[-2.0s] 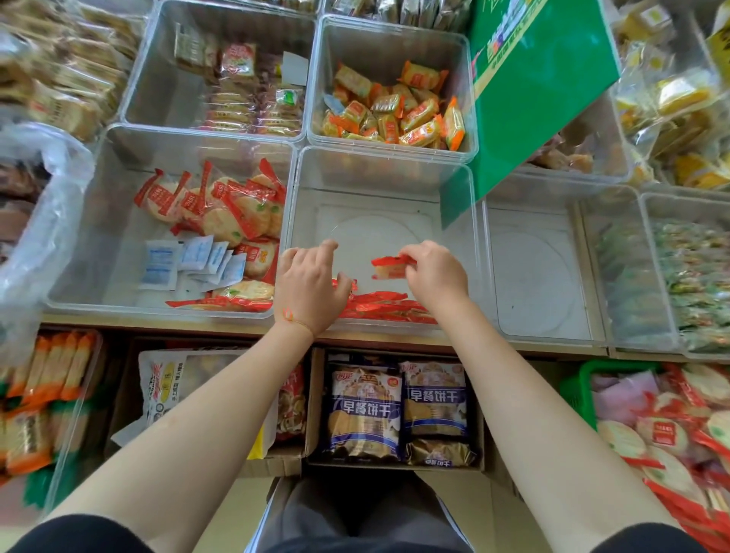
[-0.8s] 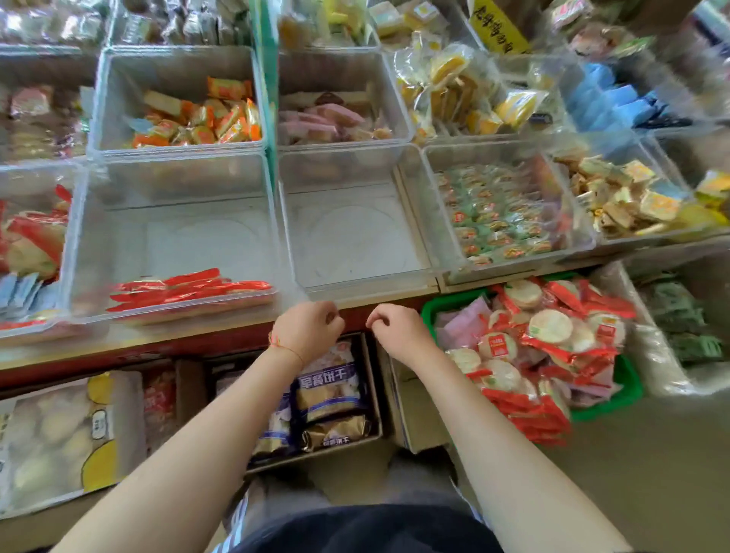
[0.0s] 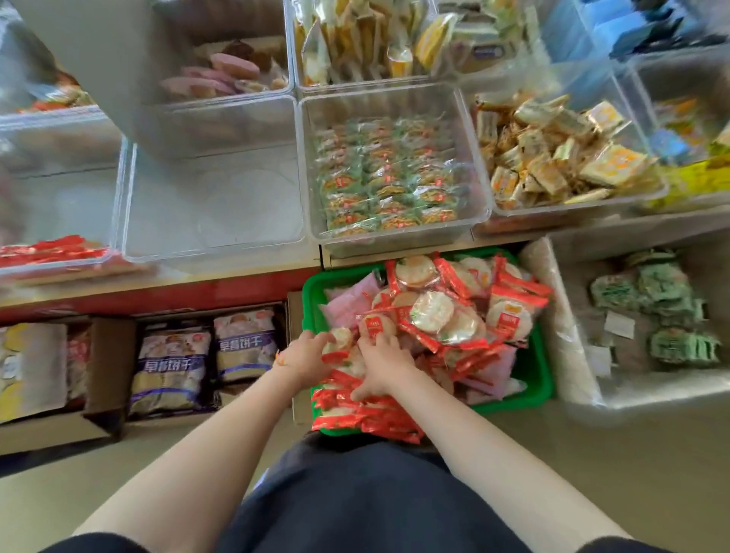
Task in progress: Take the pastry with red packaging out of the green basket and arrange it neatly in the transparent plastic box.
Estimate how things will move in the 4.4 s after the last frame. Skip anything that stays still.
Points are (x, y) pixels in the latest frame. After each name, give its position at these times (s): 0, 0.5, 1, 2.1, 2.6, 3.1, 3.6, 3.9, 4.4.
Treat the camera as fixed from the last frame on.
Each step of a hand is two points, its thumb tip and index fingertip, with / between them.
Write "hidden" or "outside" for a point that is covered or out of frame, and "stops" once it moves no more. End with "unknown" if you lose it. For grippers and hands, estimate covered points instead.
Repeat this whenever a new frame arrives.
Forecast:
red-wrapped round pastry: (339, 343) (323, 321) (315, 333) outside outside (10, 220) outside outside (48, 197)
red-wrapped round pastry: (376, 328) (362, 303) (326, 303) outside outside (44, 236) (34, 239) stops
left hand: (337, 363)/(332, 338) (316, 319)/(311, 322) (302, 307)/(303, 326) outside outside (0, 234)/(8, 223) outside outside (32, 237)/(42, 222)
right hand: (352, 394)/(364, 331) (367, 313)/(370, 313) (334, 312)/(332, 308) outside (8, 230)/(27, 222) (69, 226)/(81, 226) (66, 225)/(91, 220) outside (61, 192)/(60, 184)

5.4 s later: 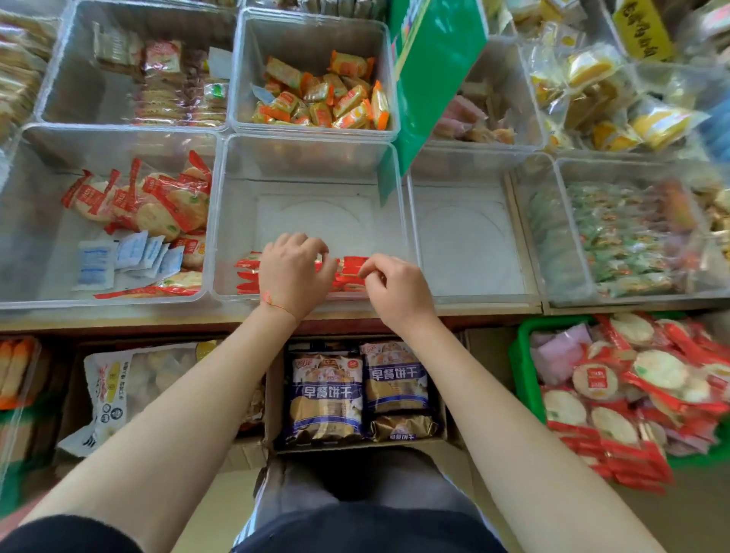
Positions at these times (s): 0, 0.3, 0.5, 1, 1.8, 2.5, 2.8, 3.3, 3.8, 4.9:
red-wrapped round pastry: (595, 380) (595, 380) (595, 380) (595, 380) (580, 380) (559, 387) (586, 366) (424, 360) (268, 241) (272, 248)
red-wrapped round pastry: hidden hidden hidden hidden (644, 393) (640, 370) (701, 363) (485, 390) (361, 286) (285, 221)
left hand: (328, 255)/(321, 263) (453, 304)/(445, 312) (547, 335)/(536, 337) (640, 393)/(638, 402) (620, 378)/(613, 379) (589, 391)/(577, 384) (622, 387)/(608, 369) (443, 384)/(438, 367) (252, 252)/(243, 242) (228, 246)/(222, 209)
right hand: (375, 271)/(362, 276) (483, 335)/(465, 338) (569, 356)/(556, 357) (660, 395)/(648, 351) (667, 373)/(652, 366) (654, 369)/(651, 365) (724, 354)/(699, 353) (492, 382)/(472, 370) (361, 285)/(368, 274) (297, 225)/(286, 218)

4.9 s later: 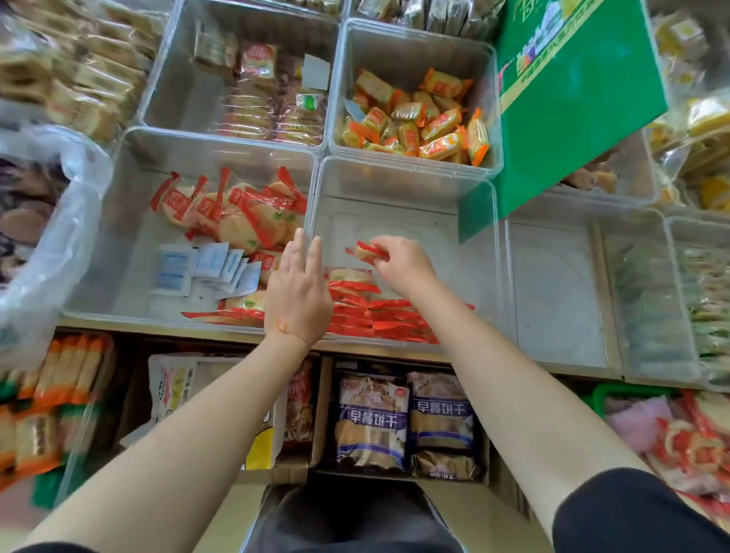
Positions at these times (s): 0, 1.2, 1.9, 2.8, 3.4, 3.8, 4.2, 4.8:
red-wrapped round pastry: (368, 252) (340, 277) (346, 281) stops
red-wrapped round pastry: hidden hidden hidden hidden outside outside (712, 485) (636, 464)
red-wrapped round pastry: hidden hidden hidden outside outside outside outside (715, 480)
left hand: (315, 278)/(312, 238) (318, 277)/(313, 234) (416, 337)/(411, 317) (675, 532)/(660, 524) (700, 526)/(691, 522) outside/(724, 463) (716, 496)/(701, 484) (649, 479)/(641, 471)
right hand: (381, 259)/(368, 249) (330, 276)/(341, 265) (471, 367)/(460, 364) outside/(678, 498) outside outside outside (678, 447)/(663, 438)

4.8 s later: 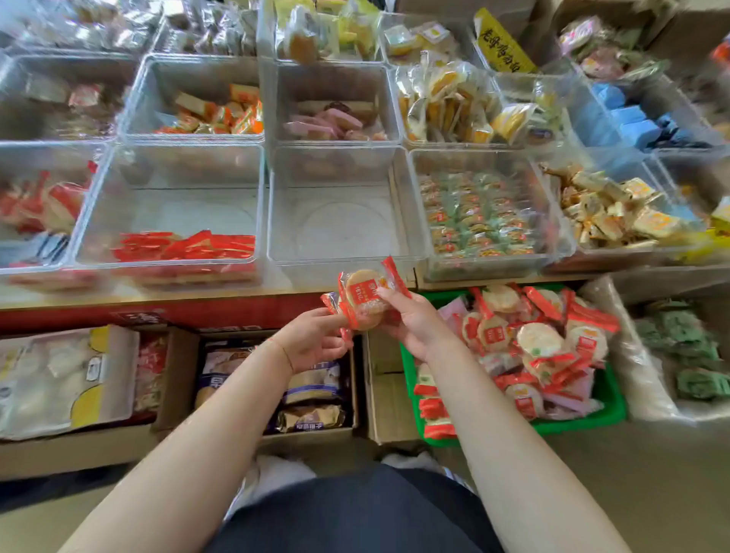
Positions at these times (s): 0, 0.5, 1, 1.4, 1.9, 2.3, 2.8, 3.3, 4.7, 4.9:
red-wrapped round pastry: (344, 312) (158, 314) (114, 245) (133, 205) (139, 205) (144, 208) (191, 219) (182, 231) (220, 231) (220, 231)
red-wrapped round pastry: (367, 294) (133, 281) (138, 209) (171, 192) (189, 230) (173, 231) hidden hidden hidden hidden
left hand: (354, 321)/(355, 320) (127, 287)/(145, 290) (103, 253)/(106, 249) (110, 215)/(110, 207) (121, 219)/(116, 216) (125, 219)/(121, 218) (128, 216)/(119, 196) (130, 218)/(125, 201) (433, 367)/(421, 356) (457, 365)/(444, 355)
right hand: (376, 293)/(370, 291) (176, 279)/(181, 277) (172, 220)/(179, 221) (205, 204)/(199, 192) (186, 235)/(189, 251) (149, 218)/(145, 185) (192, 213)/(187, 211) (177, 227)/(184, 221) (451, 354)/(452, 351) (455, 342)/(449, 339)

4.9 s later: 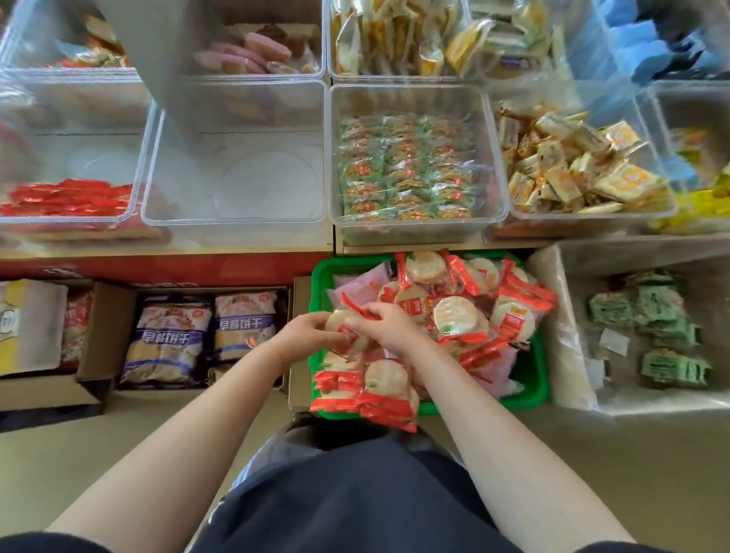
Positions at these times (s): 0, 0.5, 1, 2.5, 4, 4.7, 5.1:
red-wrapped round pastry: (346, 325) (307, 351) (276, 323) outside (21, 162) (67, 127) (100, 176)
red-wrapped round pastry: hidden (343, 354) (338, 338) (73, 161) (57, 176) (57, 176) hidden
left hand: (348, 341)/(344, 328) (313, 353)/(306, 357) (284, 331)/(280, 325) (8, 177)/outside (15, 168)/(18, 174) (73, 181)/(90, 176) (68, 186)/(82, 184)
right hand: (346, 317)/(352, 310) (354, 349)/(347, 347) (338, 336)/(342, 330) (72, 180)/(88, 164) (60, 165)/(45, 163) (84, 130)/(93, 131) (127, 175)/(133, 175)

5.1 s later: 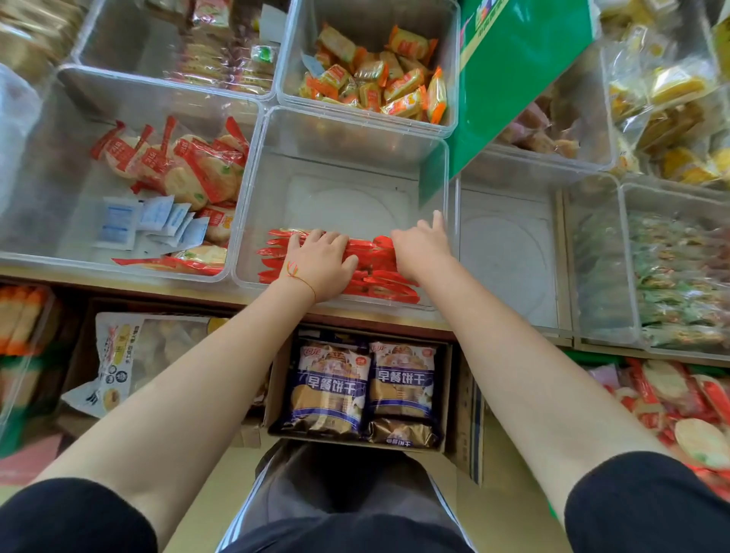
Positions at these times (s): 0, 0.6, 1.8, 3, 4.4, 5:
red-wrapped round pastry: hidden hidden hidden (602, 467) (638, 420) (318, 341)
red-wrapped round pastry: hidden hidden hidden (635, 502) (674, 420) (411, 321)
left hand: (354, 251)/(345, 240) (366, 255)/(364, 251) (629, 440)/(622, 445) (603, 463)/(590, 457) (635, 426)/(618, 414) (326, 330)/(308, 312)
right hand: (413, 248)/(402, 241) (420, 251)/(408, 243) (644, 440)/(641, 397) (645, 538)/(622, 474) (693, 422)/(664, 408) (420, 331)/(418, 313)

